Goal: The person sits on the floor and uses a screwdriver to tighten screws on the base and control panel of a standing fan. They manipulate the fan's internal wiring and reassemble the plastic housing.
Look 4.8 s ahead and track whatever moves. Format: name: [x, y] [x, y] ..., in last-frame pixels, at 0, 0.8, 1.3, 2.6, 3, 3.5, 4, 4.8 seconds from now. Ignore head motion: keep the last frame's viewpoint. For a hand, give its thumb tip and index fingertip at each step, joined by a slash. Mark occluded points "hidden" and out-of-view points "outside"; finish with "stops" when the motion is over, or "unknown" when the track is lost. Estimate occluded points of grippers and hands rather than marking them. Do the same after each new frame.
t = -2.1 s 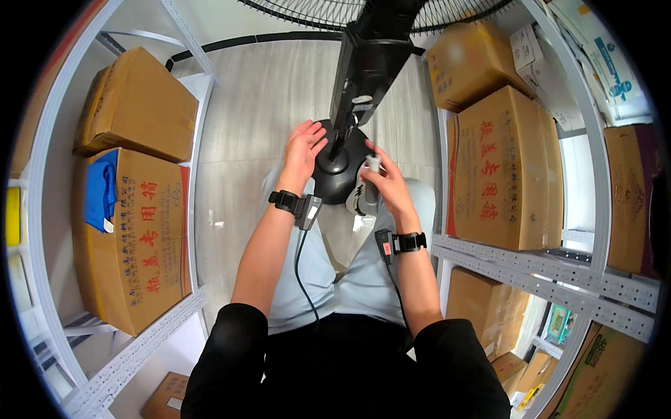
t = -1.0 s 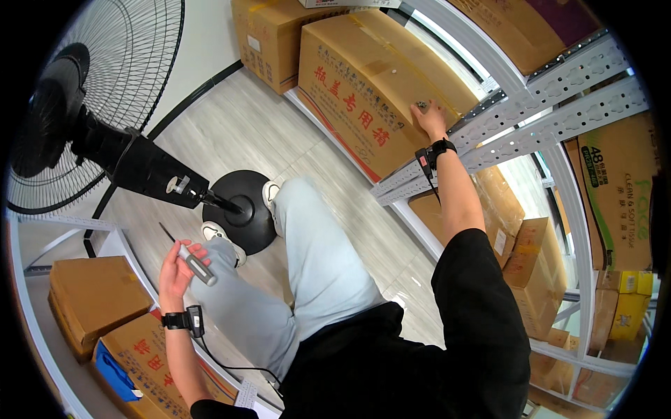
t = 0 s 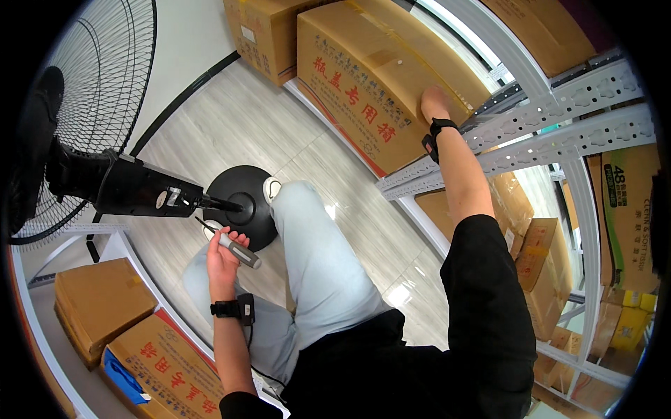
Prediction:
screwdriver with gray and white handle: [230, 244] [230, 240] [229, 243] [230, 231] [213, 231] [208, 232] [199, 233] [198, 233]
handful of small metal screws: hidden hidden [447, 90] hidden hidden hidden [213, 249] [210, 248]
left hand: [216, 232]/[227, 229] [215, 229]/[228, 226] [213, 232]/[225, 228] [205, 231]/[222, 217] [193, 240]/[200, 216] [190, 241]/[193, 218] stops
right hand: [428, 94]/[430, 92] [450, 92]/[452, 92] [448, 80]/[447, 82] [262, 218]/[266, 217] [205, 254]/[210, 246] [200, 256]/[210, 246] [190, 226]/[197, 241] [192, 225]/[190, 242]

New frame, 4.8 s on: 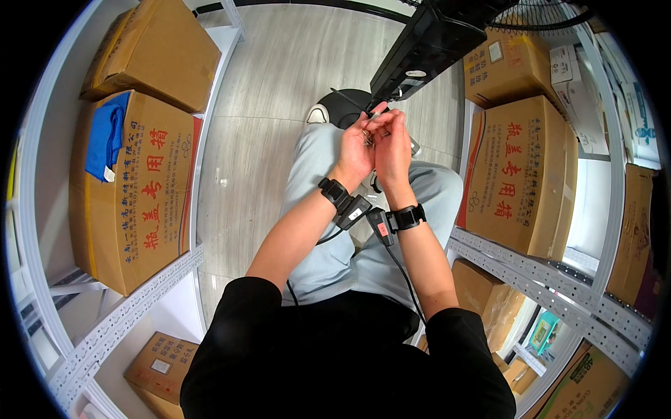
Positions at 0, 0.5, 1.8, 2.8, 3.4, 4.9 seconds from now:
screwdriver with gray and white handle: [375, 117] [370, 115] [385, 188] [407, 179] [408, 176] [382, 147]
handful of small metal screws: [368, 137] [366, 138] [259, 132] hidden hidden hidden
left hand: [365, 113]/[386, 105] [365, 113]/[382, 102] [280, 107]/[279, 120] [366, 113]/[369, 122] [378, 117]/[374, 124] [373, 103]/[376, 105]
right hand: [402, 114]/[380, 119] [400, 113]/[375, 115] [394, 210]/[399, 185] [410, 195]/[419, 178] [411, 193]/[418, 176] [387, 157]/[381, 156]

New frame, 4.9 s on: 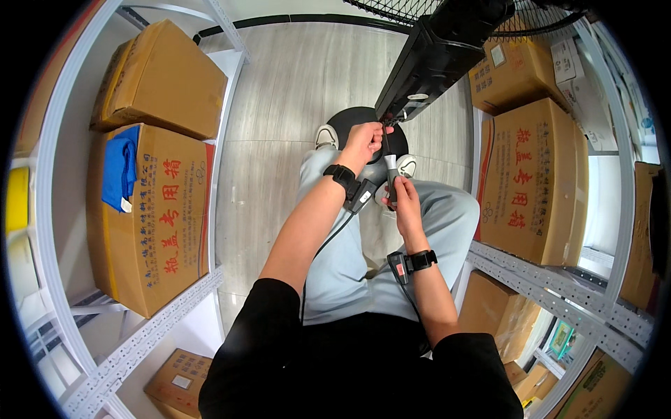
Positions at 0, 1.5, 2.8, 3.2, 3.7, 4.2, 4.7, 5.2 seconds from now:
left hand: [380, 125]/[383, 126] [379, 130]/[381, 100] stops

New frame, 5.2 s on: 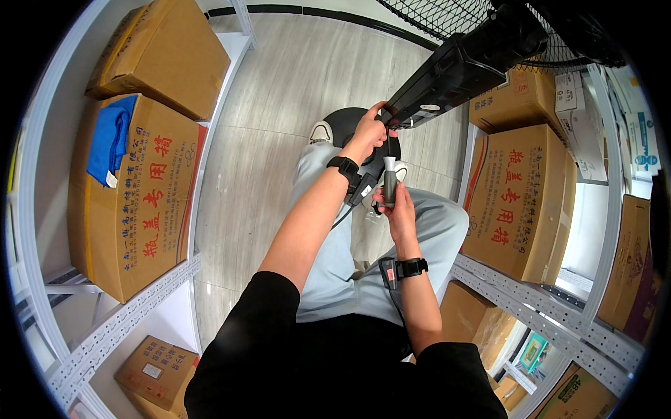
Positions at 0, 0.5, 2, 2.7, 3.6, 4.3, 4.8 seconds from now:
screwdriver with gray and white handle: [390, 170] [394, 170] [391, 170] [392, 170] [405, 195] stops
left hand: [381, 132]/[387, 104] [381, 132]/[387, 104] [382, 132]/[386, 104] [382, 133]/[386, 109] [374, 139]/[378, 137] [379, 131]/[386, 135] [384, 140]/[387, 134]
right hand: [394, 184]/[388, 184] [402, 182]/[391, 184] [396, 184]/[389, 186] [395, 182]/[386, 186] [408, 212]/[403, 207] stops

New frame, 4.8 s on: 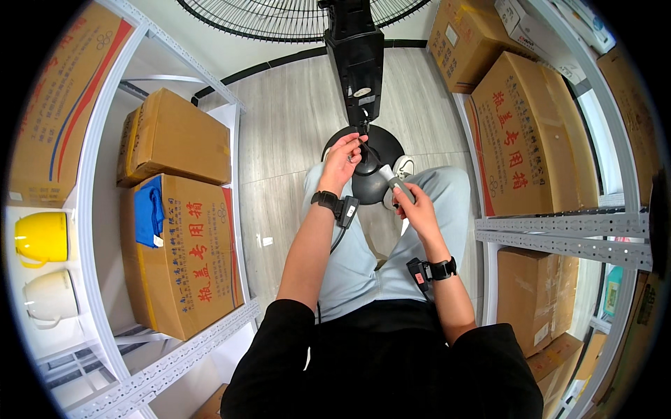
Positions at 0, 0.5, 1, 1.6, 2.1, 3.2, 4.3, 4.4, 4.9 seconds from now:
screwdriver with gray and white handle: [390, 176] [390, 176] [393, 177] [422, 154] [426, 90] [410, 64] stops
handful of small metal screws: [350, 156] [349, 156] [358, 140] [371, 115] [371, 64] [377, 66] stops
left hand: [356, 140]/[358, 134] [353, 136]/[356, 133] [355, 137]/[358, 135] [377, 94]/[384, 93] [369, 33]/[384, 34] [380, 39]/[391, 32] [381, 34]/[395, 42] stops
right hand: [395, 190]/[397, 187] [395, 190]/[396, 188] [396, 194]/[404, 184] [424, 180]/[439, 163] [429, 122]/[449, 103] [418, 88]/[440, 76] [416, 96]/[433, 71] [416, 96]/[434, 70] [416, 89]/[436, 68]

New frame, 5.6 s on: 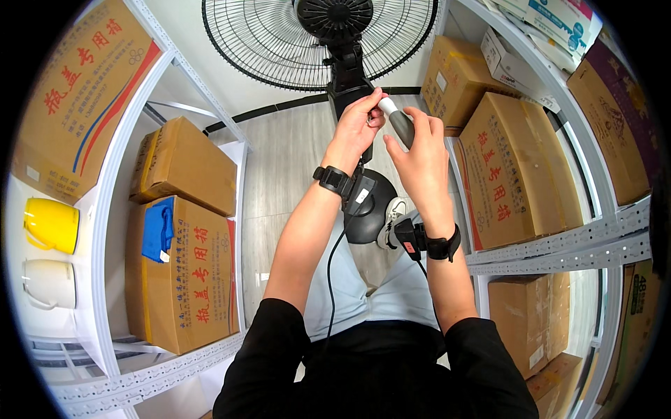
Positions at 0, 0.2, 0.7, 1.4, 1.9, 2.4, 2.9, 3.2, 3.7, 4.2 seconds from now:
screwdriver with gray and white handle: [390, 110] [388, 112] [392, 110] [412, 132] [381, 207] [387, 208] [391, 201] [391, 202] [387, 199] [384, 193]
left hand: [375, 90]/[385, 97] [373, 87]/[382, 97] [362, 157]/[367, 151] [339, 176]/[345, 177] [345, 175]/[349, 177] [354, 174]/[358, 179] [367, 167]/[368, 173] [370, 165]/[371, 171] stops
right hand: [396, 128]/[414, 111] [397, 126]/[414, 114] [399, 122]/[416, 112] [415, 156]/[426, 141] [387, 219]/[392, 209] [392, 220]/[398, 209] [394, 215]/[400, 203] [392, 214]/[400, 205] [387, 211]/[395, 204] [391, 196]/[387, 197]

